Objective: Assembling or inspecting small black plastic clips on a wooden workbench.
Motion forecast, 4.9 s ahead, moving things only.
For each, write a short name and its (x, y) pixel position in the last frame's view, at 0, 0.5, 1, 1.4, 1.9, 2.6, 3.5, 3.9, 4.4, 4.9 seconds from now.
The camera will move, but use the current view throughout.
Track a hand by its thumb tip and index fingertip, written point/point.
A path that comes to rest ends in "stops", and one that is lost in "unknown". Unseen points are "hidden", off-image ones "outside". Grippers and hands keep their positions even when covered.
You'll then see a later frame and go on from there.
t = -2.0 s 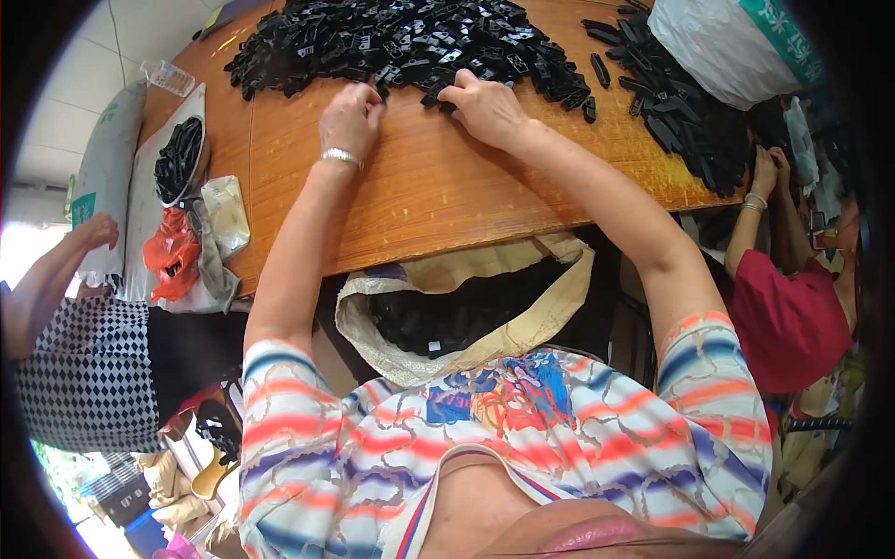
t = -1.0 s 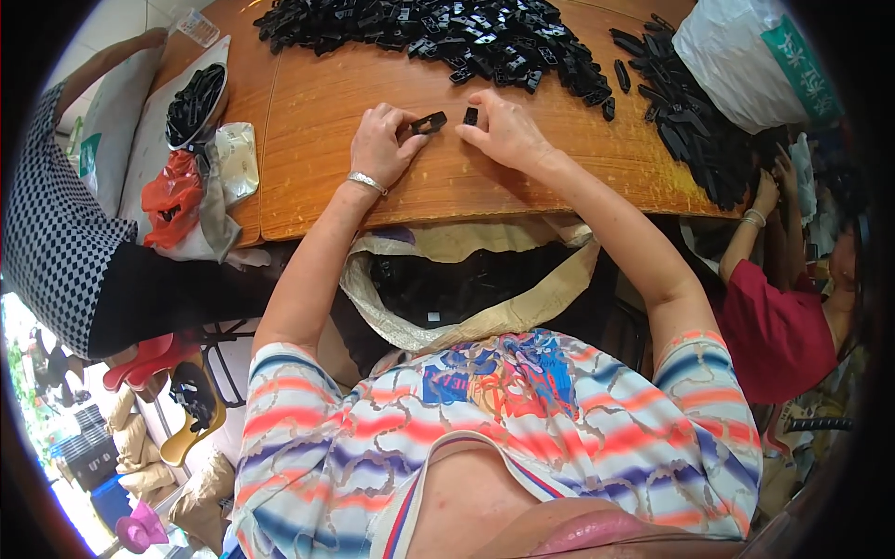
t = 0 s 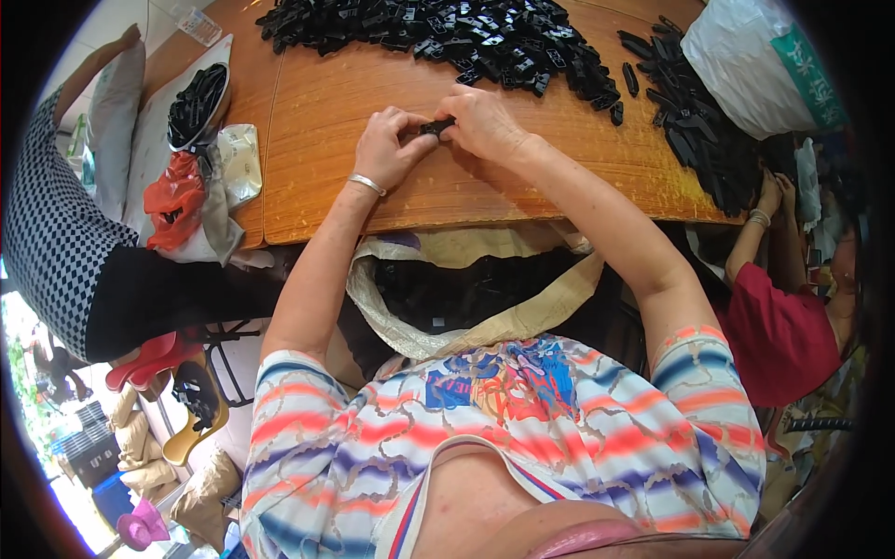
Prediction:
black plastic clip frame: (434, 127) (452, 214) hidden hidden hidden hidden hidden hidden hidden hidden
black plastic clip insert: (443, 123) (460, 210) hidden hidden hidden hidden hidden hidden hidden hidden
black plastic clip frame: hidden hidden (389, 57) (419, 120) (421, 123) (429, 128) hidden hidden hidden hidden
black plastic clip insert: hidden hidden (460, 79) (470, 113) (435, 116) (436, 123) hidden hidden hidden hidden
black plastic clip frame: hidden hidden hidden hidden hidden hidden hidden hidden (391, 108) (414, 132)
black plastic clip insert: hidden hidden hidden hidden hidden hidden hidden (469, 100) (472, 130) (457, 128)
left hand: (429, 138)/(420, 128) (421, 125)/(417, 119) (388, 61)/(382, 58) (430, 130)/(415, 108) (423, 135)/(412, 120) (422, 127)/(413, 125) (406, 44)/(423, 18) (400, 91)/(415, 58) (388, 111)/(395, 86) (403, 142)/(401, 119)
right hand: (443, 131)/(439, 114) (464, 220)/(461, 202) (471, 98)/(465, 85) (470, 121)/(478, 105) (442, 121)/(435, 105) (429, 143)/(435, 127) (457, 73)/(450, 62) (467, 106)/(471, 88) (469, 138)/(472, 112) (460, 134)/(466, 117)

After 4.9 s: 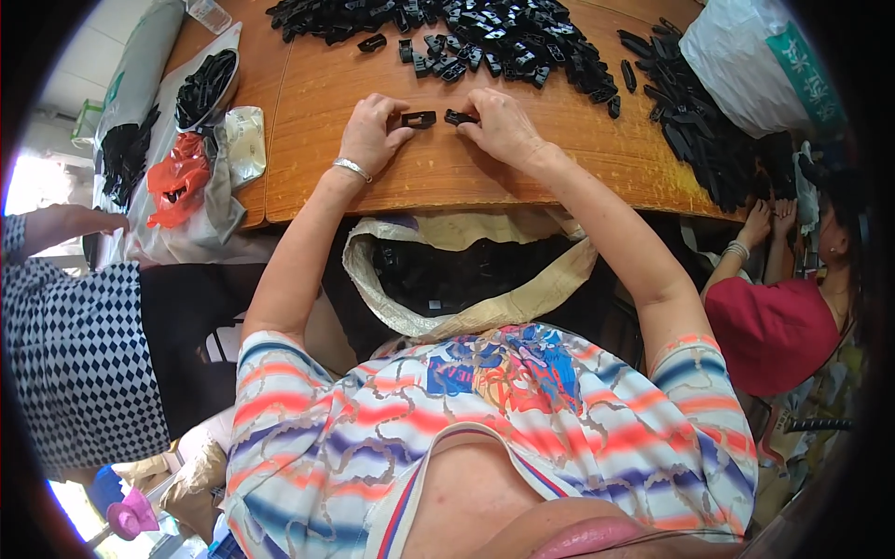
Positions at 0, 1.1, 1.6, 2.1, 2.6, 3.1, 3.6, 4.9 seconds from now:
black plastic clip frame: (418, 120) (456, 242) hidden hidden hidden hidden hidden hidden
black plastic clip insert: (460, 117) (463, 236) hidden hidden hidden hidden hidden hidden
black plastic clip frame: hidden hidden (419, 64) (434, 110) (426, 115) (428, 116) (439, 119) hidden
black plastic clip insert: hidden hidden (447, 75) (452, 134) (452, 122) (443, 108) (446, 117) hidden
black plastic clip frame: (406, 50) (406, 50) (406, 50) (406, 50) (406, 50) (406, 50) (406, 50) (424, 104)
left hand: (407, 129)/(407, 107) (404, 92)/(403, 79) (433, 67)/(426, 60) (429, 116)/(432, 103) (418, 127)/(412, 112) (420, 124)/(414, 110) (429, 114)/(418, 115) (428, 110)/(424, 93)
right hand: (463, 123)/(469, 107) (474, 249)/(466, 227) (457, 79)/(459, 73) (464, 132)/(475, 124) (461, 129)/(458, 116) (446, 114)/(445, 100) (441, 127)/(443, 112) (463, 106)/(463, 98)

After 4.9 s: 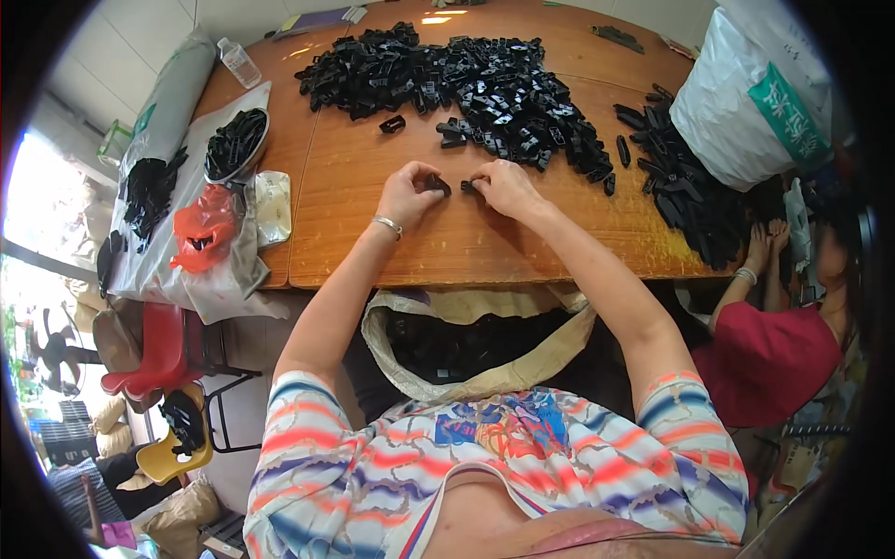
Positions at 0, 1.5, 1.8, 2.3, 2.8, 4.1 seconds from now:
black plastic clip insert: (470, 186) (450, 197) hidden hidden hidden hidden
black plastic clip frame: (392, 124) (392, 124) (392, 124) (421, 152) (443, 195) (431, 199)
black plastic clip insert: hidden hidden hidden (454, 122) (482, 192) (440, 195)
left hand: (441, 189)/(437, 172) (434, 202)/(428, 197) (390, 139)/(379, 124) (425, 162)/(418, 148) (440, 199)/(439, 178) (430, 194)/(423, 194)
right hand: (473, 186)/(473, 178) (446, 212)/(442, 197) (466, 298)/(462, 283) (462, 143)/(459, 143) (491, 213)/(486, 212) (440, 203)/(437, 187)

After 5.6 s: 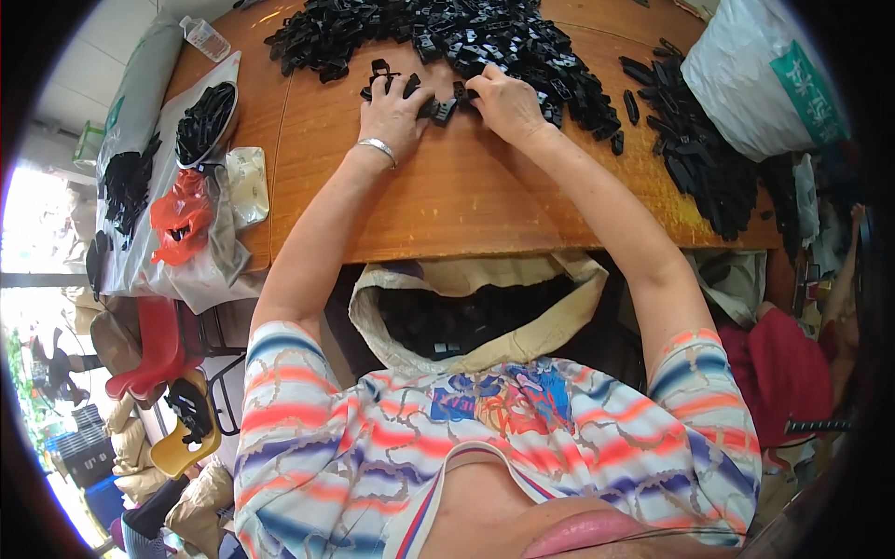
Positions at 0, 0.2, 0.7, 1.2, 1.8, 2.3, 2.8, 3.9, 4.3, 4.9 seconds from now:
black plastic clip frame: hidden hidden hidden hidden (454, 187) (453, 200) (443, 205) (454, 266) hidden hidden
black plastic clip insert: hidden (479, 122) (469, 162) (488, 171) (493, 180) (491, 188) (485, 184) (463, 264) hidden hidden
black plastic clip frame: hidden hidden (375, 139) (354, 147) stops
bunch of black plastic clips: (399, 89) (407, 105) (414, 117) stops
left hand: (423, 118)/(432, 90) (418, 140)/(441, 109) (415, 170)/(432, 145) (437, 195)/(465, 174) (443, 224)/(472, 206) (441, 230)/(468, 210) (426, 223)/(420, 197) (434, 218)/(423, 206) (440, 184)/(429, 176) (439, 199)/(428, 181)
right hand: (471, 99)/(469, 88) (480, 129)/(478, 112) (471, 169)/(468, 152) (488, 174)/(486, 156) (498, 186)/(491, 169) (499, 189)/(492, 174) (492, 191)/(489, 175) (466, 275)/(465, 257) (486, 142)/(483, 135) (466, 136)/(463, 131)

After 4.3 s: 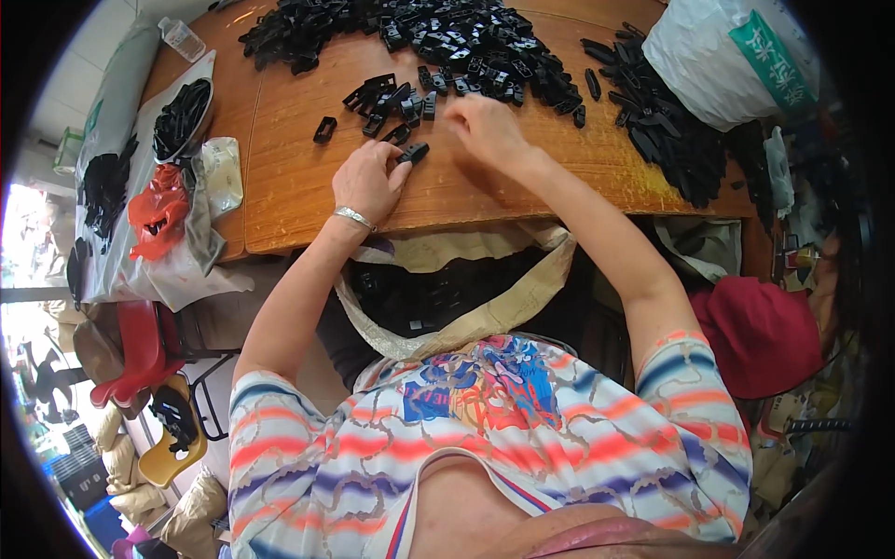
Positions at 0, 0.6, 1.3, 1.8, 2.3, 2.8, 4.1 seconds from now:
black plastic clip frame: (413, 154) (411, 164) (415, 171) (415, 173) (414, 174) (413, 173) hidden
black plastic clip insert: hidden hidden (444, 97) (470, 144) (446, 157) (425, 171) hidden
black plastic clip frame: (396, 136) (396, 136) (396, 136) (396, 136) (396, 136) (396, 136) (418, 163)
left hand: (408, 162)/(397, 156) (407, 177)/(396, 160) (407, 183)/(404, 167) (404, 183)/(401, 166) (402, 185)/(395, 168) (408, 179)/(397, 172) (412, 175)/(404, 159)
right hand: (451, 120)/(448, 114) (432, 117)/(429, 113) (453, 95)/(446, 86) (475, 158)/(482, 136) (449, 166)/(449, 150) (427, 178)/(423, 160) (461, 153)/(474, 130)

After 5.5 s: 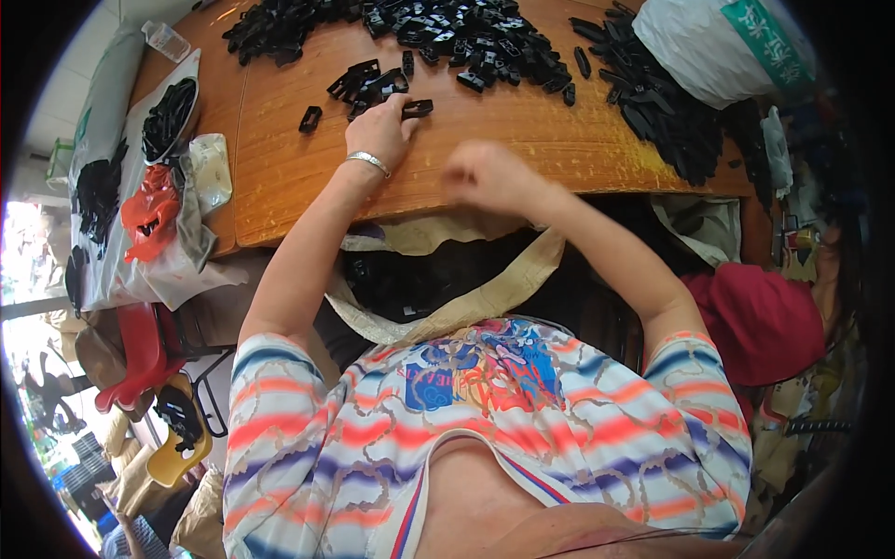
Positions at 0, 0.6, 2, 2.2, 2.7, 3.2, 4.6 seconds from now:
black plastic clip frame: (417, 109) (437, 142) (435, 144) (431, 142) (434, 147) (453, 243) hidden
black plastic clip insert: (471, 81) (466, 97) (483, 152) (453, 136) (442, 145) (461, 241) hidden
left hand: (416, 117)/(407, 96) (432, 168)/(431, 141) (417, 181)/(411, 163) (419, 146)/(413, 125) (427, 155)/(418, 143) (429, 218)/(415, 209) (326, 232)/(342, 234)
right hand: (454, 191)/(450, 181) (463, 108)/(461, 92) (486, 158)/(480, 142) (455, 143)/(452, 124) (442, 152)/(432, 135) (468, 253)/(463, 232) (547, 256)/(541, 254)

